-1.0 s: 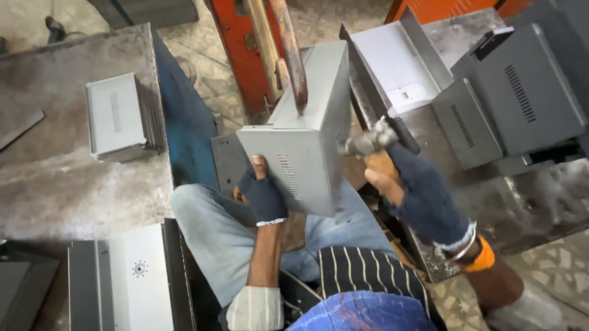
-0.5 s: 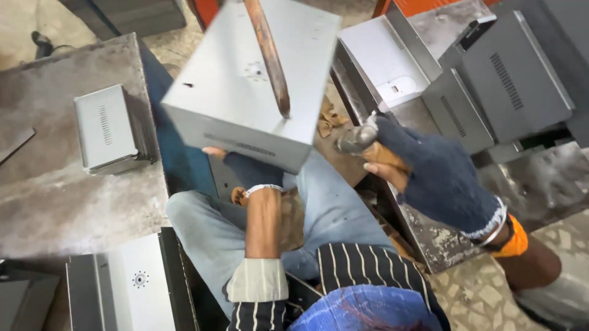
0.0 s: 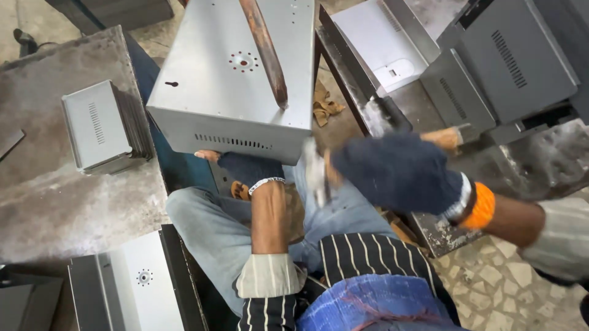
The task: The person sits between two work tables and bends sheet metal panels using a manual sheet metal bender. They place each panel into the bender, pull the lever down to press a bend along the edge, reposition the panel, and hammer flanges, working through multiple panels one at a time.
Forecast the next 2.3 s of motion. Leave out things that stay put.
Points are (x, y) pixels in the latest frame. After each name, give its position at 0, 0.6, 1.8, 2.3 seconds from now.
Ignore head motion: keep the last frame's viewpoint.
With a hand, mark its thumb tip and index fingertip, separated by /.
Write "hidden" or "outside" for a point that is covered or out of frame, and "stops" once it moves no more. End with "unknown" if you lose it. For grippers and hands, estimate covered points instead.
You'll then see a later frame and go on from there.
grey vented sheet metal box: (237, 78) (233, 75) (291, 112) (313, 114)
wooden-handled hammer: (354, 164) (366, 110) hidden hidden
left hand: (199, 152)/(213, 118) (205, 157)/(220, 123) (232, 133)/(244, 133) (256, 99)/(242, 75)
right hand: (347, 176)/(342, 163) (356, 128)/(360, 93) (362, 51)/(366, 24) (289, 64)/(306, 76)

